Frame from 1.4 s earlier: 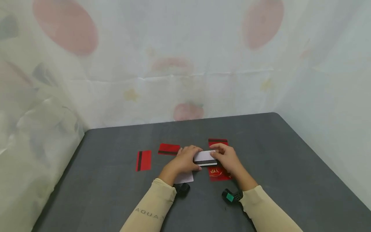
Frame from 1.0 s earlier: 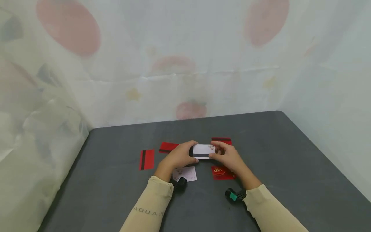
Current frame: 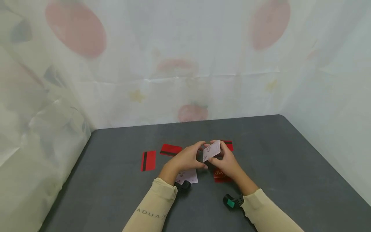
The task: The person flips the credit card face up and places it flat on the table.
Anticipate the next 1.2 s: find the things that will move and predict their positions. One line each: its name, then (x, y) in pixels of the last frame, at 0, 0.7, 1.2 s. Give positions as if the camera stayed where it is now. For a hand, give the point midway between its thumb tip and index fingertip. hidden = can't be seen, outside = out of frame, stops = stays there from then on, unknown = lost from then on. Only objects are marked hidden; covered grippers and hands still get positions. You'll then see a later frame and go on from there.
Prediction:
pale pink card with black stripe: (212, 151) (206, 152) (204, 159)
left hand: (203, 155) (197, 157) (194, 163)

